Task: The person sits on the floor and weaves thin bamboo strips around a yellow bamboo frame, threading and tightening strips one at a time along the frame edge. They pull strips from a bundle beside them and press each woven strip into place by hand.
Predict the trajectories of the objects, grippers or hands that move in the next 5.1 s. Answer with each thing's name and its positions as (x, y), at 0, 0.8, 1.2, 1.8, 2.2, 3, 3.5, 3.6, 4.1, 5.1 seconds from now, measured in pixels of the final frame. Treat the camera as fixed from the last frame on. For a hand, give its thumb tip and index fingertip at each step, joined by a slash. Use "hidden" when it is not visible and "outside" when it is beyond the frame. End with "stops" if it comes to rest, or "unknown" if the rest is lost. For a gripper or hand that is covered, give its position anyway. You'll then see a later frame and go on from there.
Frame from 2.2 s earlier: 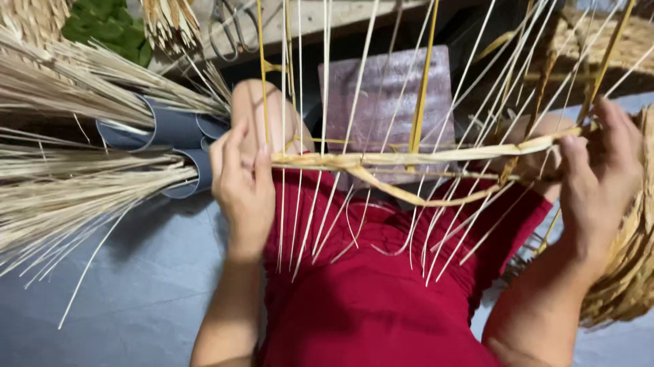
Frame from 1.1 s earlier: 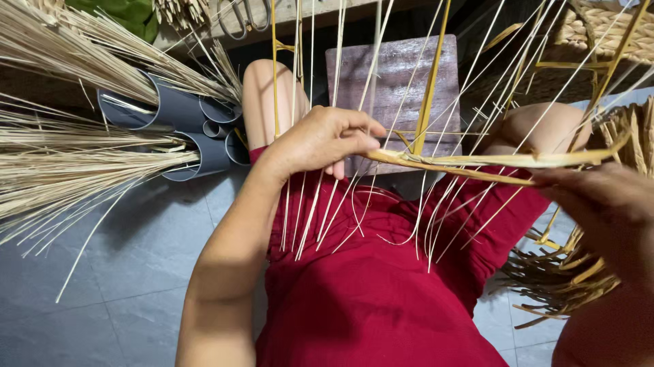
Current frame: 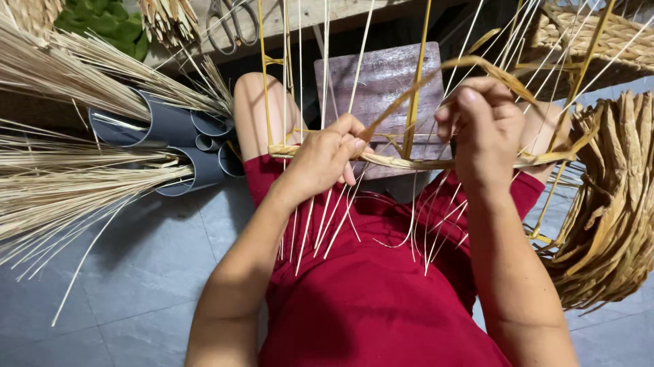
golden-brown weaving strand: (450, 64) (396, 150) (410, 162) (427, 155) (441, 164) (429, 185) (430, 183) (430, 184) (432, 189) (415, 189)
pale flat weaving strand: (526, 161) (533, 159) (526, 169) (527, 167) (451, 184) (498, 70) (471, 28) (505, 69) (538, 139) (469, 180)
left hand: (359, 141)/(362, 142) (376, 137)/(384, 142) (372, 132)/(379, 142) (382, 141)/(378, 120) (373, 134)/(372, 126) (382, 149)/(379, 146) (377, 139)/(377, 139) (380, 142)/(381, 143) (393, 137)/(402, 138) (395, 135)/(393, 128)
right hand: (462, 94)/(454, 100) (412, 150)/(420, 132) (429, 169)/(441, 173) (437, 187)/(443, 172) (469, 206)/(467, 189) (424, 128)/(427, 121) (455, 108)/(448, 109) (439, 110)/(434, 111) (424, 149)/(433, 137) (436, 214)/(436, 198)

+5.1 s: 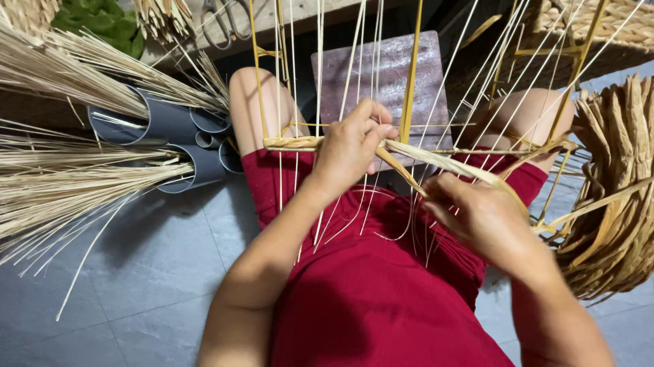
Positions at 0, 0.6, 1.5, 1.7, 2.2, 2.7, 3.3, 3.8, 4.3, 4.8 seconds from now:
golden-brown weaving strand: (411, 180) (488, 103) (487, 38) (490, 48) (434, 115) (490, 107) (529, 164) stops
pale flat weaving strand: (465, 170) (490, 177) (425, 159) (430, 161) (422, 160) (428, 168) (472, 199) stops
thin white bamboo strip: hidden hidden hidden hidden hidden hidden hidden outside (610, 208) (439, 197)
left hand: (389, 126)/(387, 119) (404, 140)/(395, 139) (398, 128)/(392, 118) (401, 128)/(401, 126) (400, 138)/(393, 132) (390, 161)/(395, 136) (363, 153)/(370, 143) (374, 153)/(381, 143) (442, 198)/(451, 155) (431, 196)/(439, 183)
right hand: (430, 204)/(431, 189) (568, 133)/(567, 126) (421, 107)/(415, 80) (418, 109)/(412, 84) (438, 132)/(434, 132) (485, 154)/(472, 150) outside outside (631, 222)/(635, 216) (453, 207)/(462, 196)

